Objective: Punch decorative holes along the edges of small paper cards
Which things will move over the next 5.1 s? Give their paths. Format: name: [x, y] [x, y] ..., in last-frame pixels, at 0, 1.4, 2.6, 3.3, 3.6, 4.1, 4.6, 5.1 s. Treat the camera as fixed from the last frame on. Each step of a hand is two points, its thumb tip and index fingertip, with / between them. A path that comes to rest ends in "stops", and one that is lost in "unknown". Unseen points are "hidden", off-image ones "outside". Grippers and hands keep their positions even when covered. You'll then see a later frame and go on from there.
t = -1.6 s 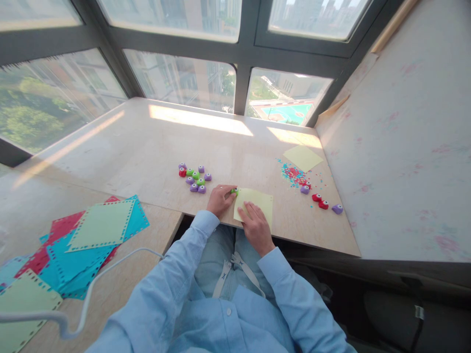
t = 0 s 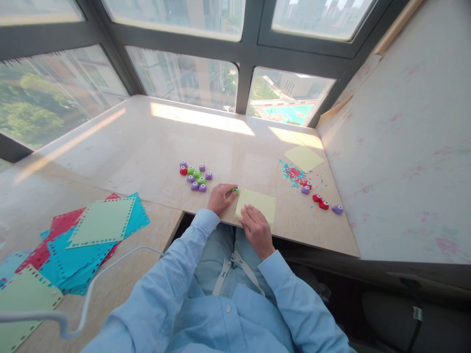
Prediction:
left hand: [235, 192]/[239, 187] [234, 191]/[238, 187] [235, 191]/[237, 186] [234, 191]/[236, 184] [234, 190]/[236, 185] [234, 191]/[236, 186] [234, 192]/[235, 185] [239, 182]/[233, 185]
right hand: [241, 220]/[238, 211] [252, 204]/[249, 196] [251, 205]/[249, 196] [251, 206]/[251, 189] [252, 206]/[251, 189] [252, 205]/[250, 190] [254, 203]/[253, 189] [270, 192]/[266, 190]

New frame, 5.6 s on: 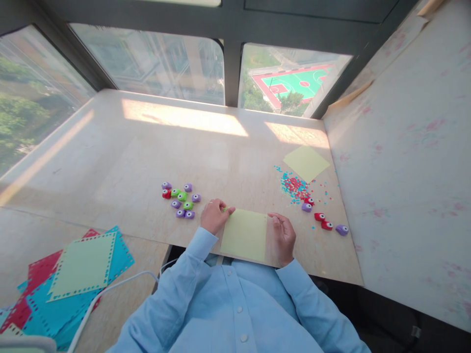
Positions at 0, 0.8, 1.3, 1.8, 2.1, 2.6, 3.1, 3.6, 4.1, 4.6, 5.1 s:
pale yellow paper card: [245, 233] [245, 233] [248, 233] [255, 229] [255, 228] [253, 229] [253, 229] [253, 229] [253, 229] [252, 229] [256, 224]
green craft punch: [229, 212] [228, 211] [227, 211] [224, 210] [221, 210] [224, 213] [224, 212] [214, 211] [220, 210] [218, 209] [206, 212]
left hand: [231, 208]/[224, 208] [232, 208]/[224, 209] [224, 205]/[224, 211] [220, 205]/[225, 208] [217, 205]/[223, 207] [219, 207]/[226, 209] [218, 207]/[226, 209] [206, 207]/[216, 207] [212, 208]/[220, 207] [211, 207]/[219, 206] [203, 208]/[209, 207]
right hand: [275, 220]/[271, 216] [269, 221]/[264, 218] [262, 226]/[255, 221] [263, 222]/[257, 217] [240, 220]/[237, 212] [235, 219]/[234, 214] [247, 198]/[246, 190] [239, 210]/[234, 204] [250, 203]/[248, 199] [232, 218]/[230, 213] [256, 201]/[257, 198]

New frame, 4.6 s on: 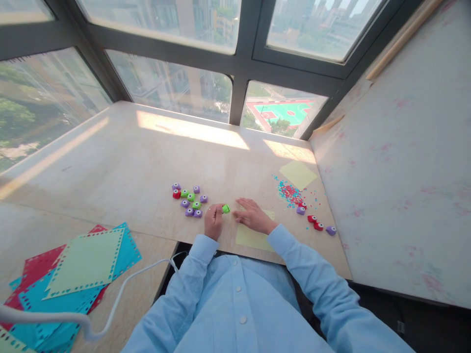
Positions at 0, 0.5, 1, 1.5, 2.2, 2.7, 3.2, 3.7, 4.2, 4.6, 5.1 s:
green craft punch: [225, 209] [215, 211] [211, 216] [208, 220] [198, 224] [195, 220] stops
purple craft punch: [300, 210] [300, 210] [300, 210] [300, 210] [300, 210] [300, 210] [300, 210] [301, 209] [296, 215] [282, 219] [275, 216]
left hand: [220, 206]/[225, 206] [213, 206]/[217, 206] [210, 208]/[211, 205] [211, 224]/[209, 218] [201, 224]/[197, 222] [199, 218]/[191, 218] [230, 225]/[228, 221] [262, 233]/[261, 217] [262, 231]/[259, 217] [270, 225]/[266, 210] [269, 223]/[265, 212]
right hand: [237, 219]/[234, 215] [257, 204]/[258, 202] [264, 207]/[263, 201] [276, 203]/[276, 204] [262, 232]/[260, 223] [258, 232]/[254, 222] [277, 221]/[273, 213] [302, 215]/[301, 206] [298, 216]/[295, 211] [284, 220]/[282, 217] [276, 217]/[273, 214]

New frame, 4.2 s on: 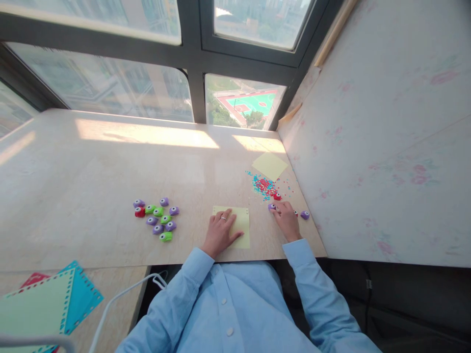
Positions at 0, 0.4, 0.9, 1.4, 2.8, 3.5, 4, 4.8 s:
purple craft punch: [272, 208] [259, 215] [251, 214] [251, 212] [247, 215] stops
left hand: [241, 232]/[236, 218] [248, 224]/[242, 209] stops
right hand: [273, 209]/[270, 204] [260, 216]/[259, 213] [253, 215]/[250, 212] [254, 213]/[249, 209] [249, 218]/[245, 213] [249, 214]/[246, 211] [251, 216]/[248, 212] [250, 217]/[249, 214]

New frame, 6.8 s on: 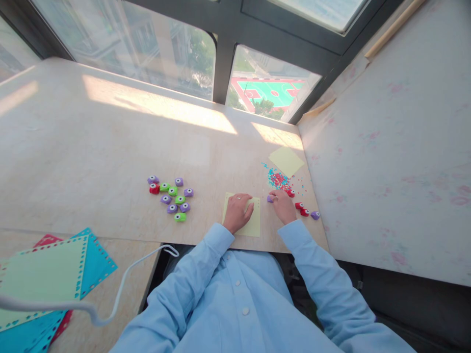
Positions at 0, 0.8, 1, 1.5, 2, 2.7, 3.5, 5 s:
purple craft punch: [271, 199] [275, 201] [271, 204] [262, 207] [234, 209] [220, 204] stops
left hand: [252, 204]/[253, 199] [250, 202]/[252, 198] [248, 202]/[252, 199] [251, 205]/[253, 200] [239, 213]/[232, 204] [221, 206]/[219, 201] stops
right hand: [271, 197]/[267, 196] [274, 205]/[275, 198] [269, 208]/[270, 201] [262, 212]/[260, 204] [248, 215]/[246, 202] [264, 211]/[263, 205] [253, 209]/[248, 208] [256, 210]/[252, 212]

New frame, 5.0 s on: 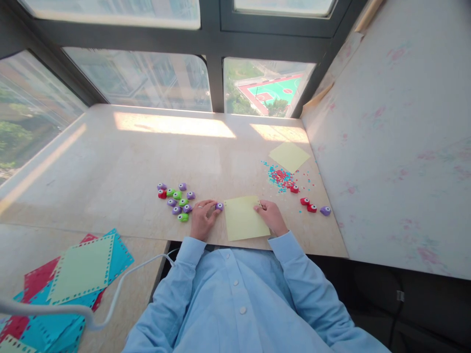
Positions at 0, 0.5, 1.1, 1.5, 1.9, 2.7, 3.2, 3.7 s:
right hand: [255, 208]/[253, 210] [252, 206]/[249, 210] [240, 220]/[236, 214] stops

